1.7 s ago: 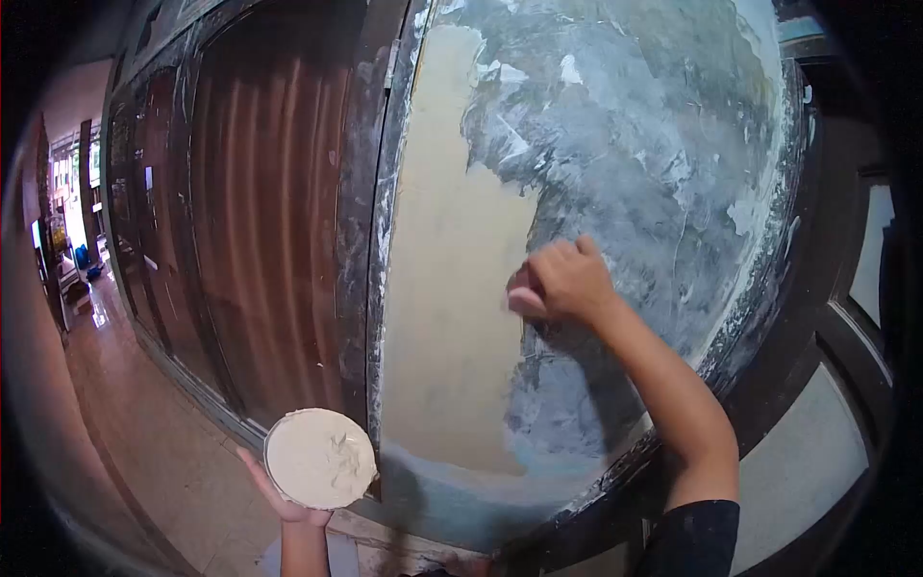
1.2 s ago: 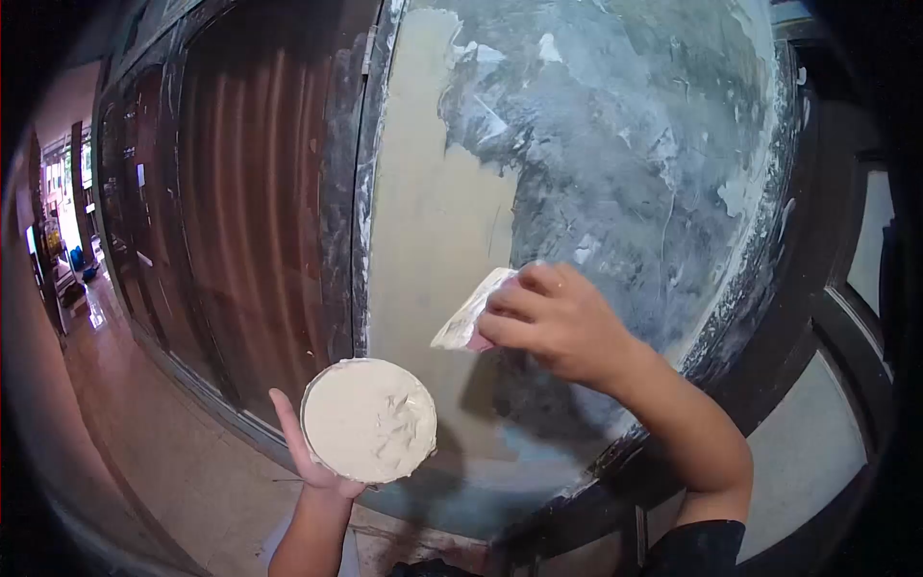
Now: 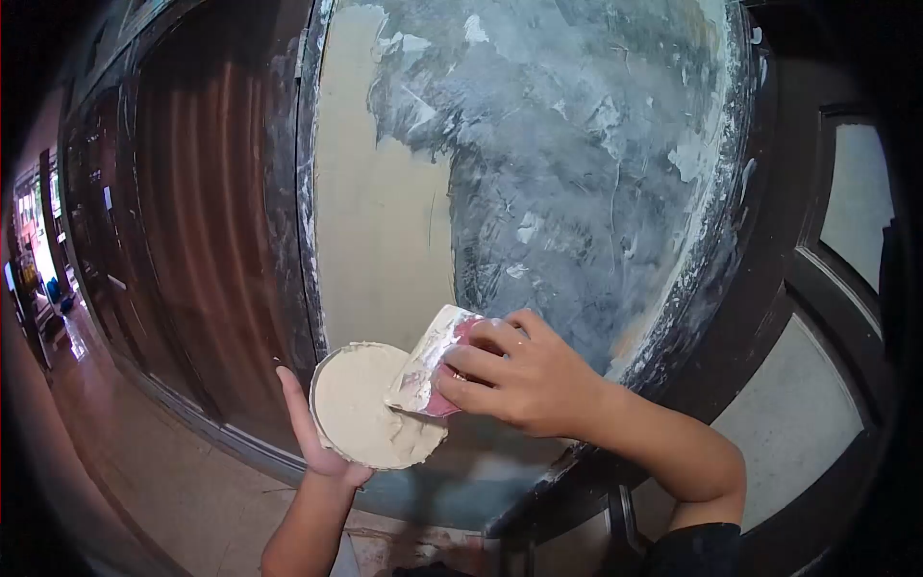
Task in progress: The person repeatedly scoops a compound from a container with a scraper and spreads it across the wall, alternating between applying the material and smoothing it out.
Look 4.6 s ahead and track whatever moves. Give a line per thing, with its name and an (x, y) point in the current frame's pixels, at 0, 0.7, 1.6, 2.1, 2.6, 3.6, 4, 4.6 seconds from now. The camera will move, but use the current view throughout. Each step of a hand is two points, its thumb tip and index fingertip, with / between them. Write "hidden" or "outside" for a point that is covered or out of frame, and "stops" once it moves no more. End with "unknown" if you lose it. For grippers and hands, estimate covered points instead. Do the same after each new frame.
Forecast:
round container of beige putty: (376, 407) (310, 357) (260, 342) (251, 344) (250, 343) (248, 344) (247, 351) (249, 360)
red plastic scraper: (434, 364) (400, 178) (407, 108) (415, 65) (413, 84) (426, 42) (430, 57) (394, 172)
left hand: (279, 368)/(375, 347) (232, 325)/(310, 306) (195, 330)/(247, 300) (185, 340)/(236, 309) (186, 338)/(234, 304) (183, 342)/(231, 305) (183, 347)/(233, 312) (183, 355)/(233, 320)
right hand: (477, 396)/(443, 379) (414, 166)/(428, 148) (387, 97)/(417, 69) (392, 62)/(426, 35) (390, 79)/(426, 53) (399, 37)/(440, 15) (404, 47)/(446, 27) (383, 186)/(400, 153)

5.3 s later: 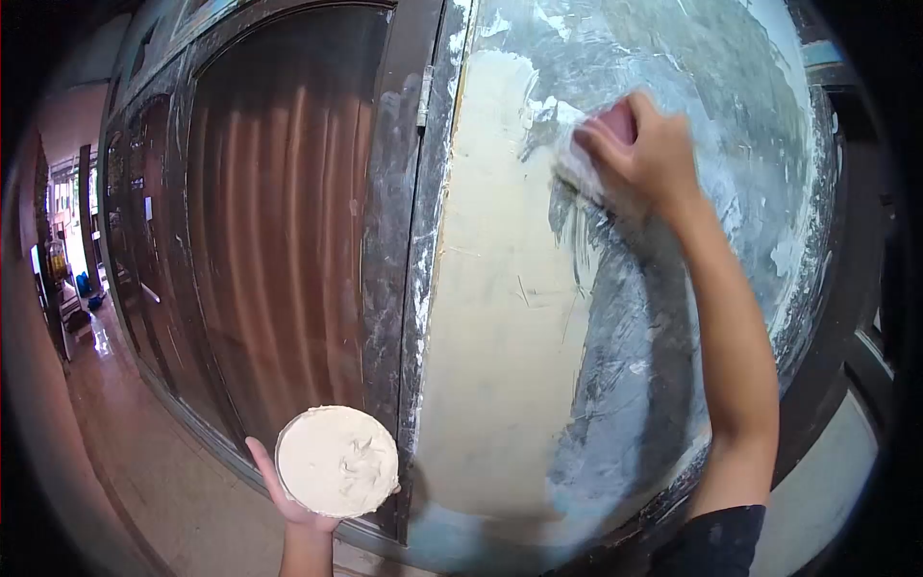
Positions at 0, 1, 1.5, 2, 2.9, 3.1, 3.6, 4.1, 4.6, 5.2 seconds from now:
round container of beige putty: (336, 460) (345, 483) (343, 487) (378, 497) (456, 557) (446, 564) (437, 523) (449, 543) (440, 546) (444, 549)
red plastic scraper: (598, 156) (546, 332) (548, 371) (541, 377) (500, 513) (504, 519) (525, 496) (540, 522) (510, 529) (500, 539)
left hand: (246, 443)/(316, 409) (257, 464)/(329, 434) (255, 469)/(323, 435) (287, 475)/(355, 444) (374, 534)/(444, 514) (367, 541)/(433, 525) (367, 488)/(438, 484) (385, 501)/(457, 502) (375, 505)/(445, 505) (374, 511)/(447, 510)
right hand: (579, 129)/(621, 123) (531, 327)/(561, 304) (534, 374)/(566, 352) (528, 380)/(557, 358) (486, 492)/(485, 492) (499, 497)/(504, 495) (548, 506)/(541, 497) (561, 542)/(543, 537) (531, 558)/(503, 551) (525, 566)/(504, 560)

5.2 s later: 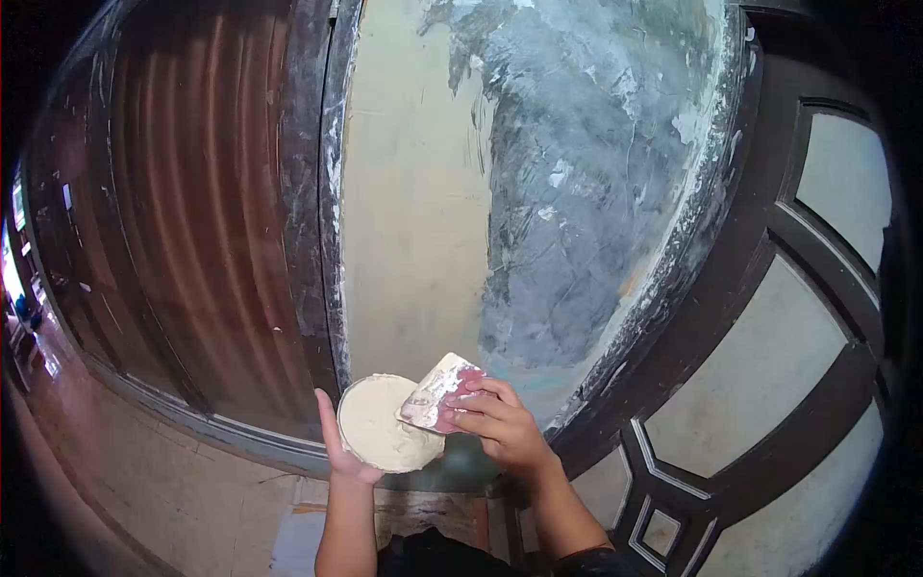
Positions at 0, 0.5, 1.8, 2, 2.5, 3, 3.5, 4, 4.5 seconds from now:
round container of beige putty: (391, 423) (394, 415) (394, 413) (400, 412) (408, 403) (377, 394) (375, 392) stops
red plastic scraper: (441, 394) (452, 378) (454, 371) (452, 376) (504, 198) (504, 156) (493, 162) (501, 89) (517, 66)
left hand: (314, 393)/(385, 379) (314, 393)/(383, 372) (315, 393)/(383, 369) (320, 393)/(388, 369) (327, 391)/(390, 363) (301, 395)/(358, 359) (300, 396)/(351, 357) stops
right hand: (475, 425)/(451, 415) (483, 400)/(466, 384) (481, 389)/(470, 380) (479, 385)/(471, 378) (520, 181)/(529, 170) (497, 143)/(515, 119) (481, 157)/(499, 130) (490, 81)/(516, 65) (503, 52)/(531, 44)

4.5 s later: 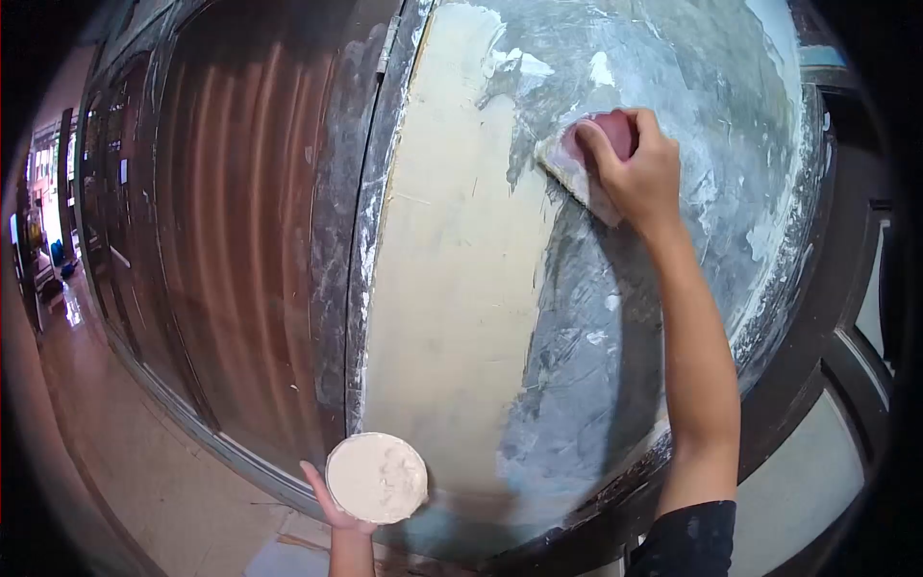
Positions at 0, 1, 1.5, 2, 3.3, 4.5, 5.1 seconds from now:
round container of beige putty: (376, 477) (371, 484) (368, 484) (374, 486) (340, 496) (391, 515) (385, 496)
red plastic scraper: (588, 162) (553, 301) (538, 247) (555, 185) (516, 284) (459, 473) (468, 456)
left hand: (299, 466)/(358, 439) (293, 472)/(354, 444) (289, 474)/(349, 443) (293, 474)/(356, 444) (258, 483)/(313, 453) (314, 473)/(388, 471) (313, 444)/(397, 453)
right hand: (575, 143)/(607, 134) (539, 279)/(565, 254) (523, 239)/(557, 221) (540, 170)/(577, 159) (497, 274)/(532, 255) (439, 449)/(446, 450) (499, 472)/(481, 455)

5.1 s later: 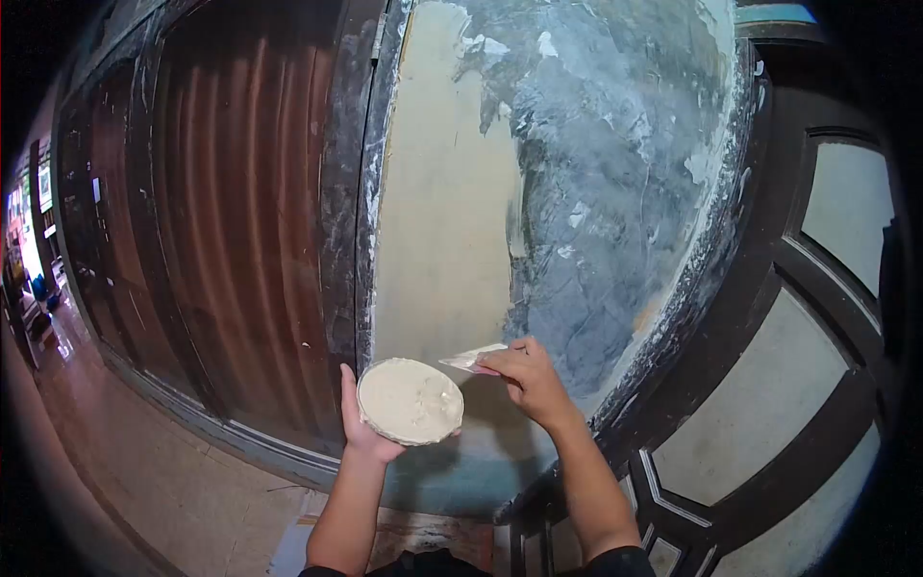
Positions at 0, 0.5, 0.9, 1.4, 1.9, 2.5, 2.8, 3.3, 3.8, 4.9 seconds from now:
round container of beige putty: (410, 401) (411, 390) (410, 403) (437, 419) (422, 410) (439, 387) (421, 380) (410, 379) (408, 375) (392, 378)
red plastic scraper: (475, 359) (491, 350) (487, 348) (471, 349) (497, 289) (516, 150) (525, 112) (497, 123) (519, 77) (526, 77)
left hand: (342, 364)/(416, 358) (338, 348)/(414, 340) (331, 360)/(417, 351) (361, 373)/(441, 364) (349, 379)/(423, 365) (366, 359)/(439, 345) (348, 356)/(416, 339) (337, 361)/(403, 341) (334, 359)/(399, 337) (316, 368)/(379, 339)
right hand: (502, 372)/(485, 355) (503, 385)/(486, 368) (502, 384)/(480, 368) (485, 382)/(466, 364) (531, 322)/(502, 296) (549, 157)/(529, 136) (534, 96)/(535, 86) (483, 114)/(510, 94) (505, 65)/(533, 54) (508, 66)/(539, 58)

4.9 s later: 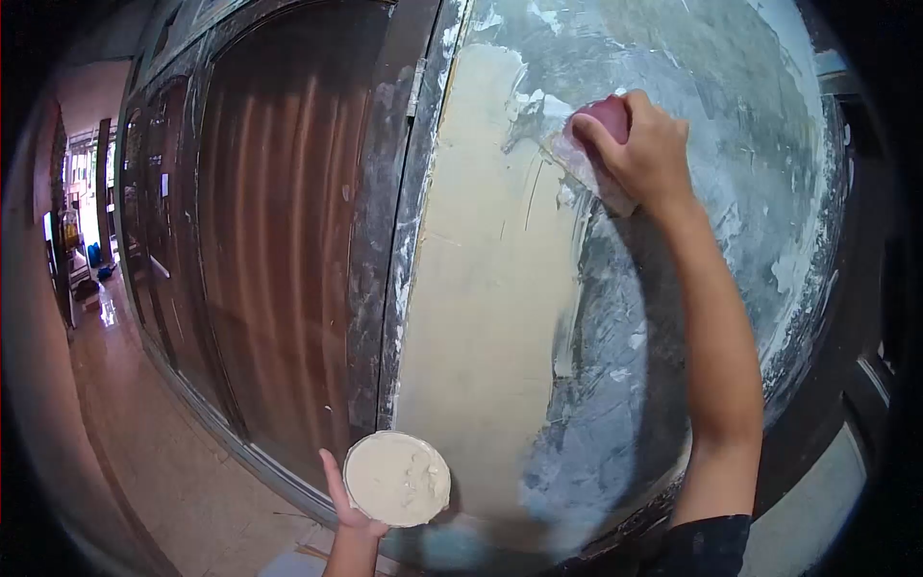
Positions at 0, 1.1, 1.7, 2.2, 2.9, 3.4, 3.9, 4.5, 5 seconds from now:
round container of beige putty: (397, 479) (380, 478) stops
red plastic scraper: (594, 150) (541, 190) (590, 157) (547, 270) (591, 165) (550, 228) (566, 227) (573, 251) (617, 187)
left hand: (318, 453)/(391, 437) (302, 457)/(370, 435) (294, 456)/(361, 435) (299, 456)/(365, 436) (301, 461)/(369, 442) (299, 467)/(368, 449) (293, 466)/(358, 447) (299, 461)/(369, 444) (298, 463)/(359, 443)
right hand: (572, 134)/(612, 124) (522, 179)/(564, 154) (577, 123)/(625, 123) (529, 257)/(569, 236) (572, 139)/(620, 140) (531, 209)/(577, 200) (544, 205)/(593, 194) (554, 238)/(597, 225) (602, 161)/(647, 163)

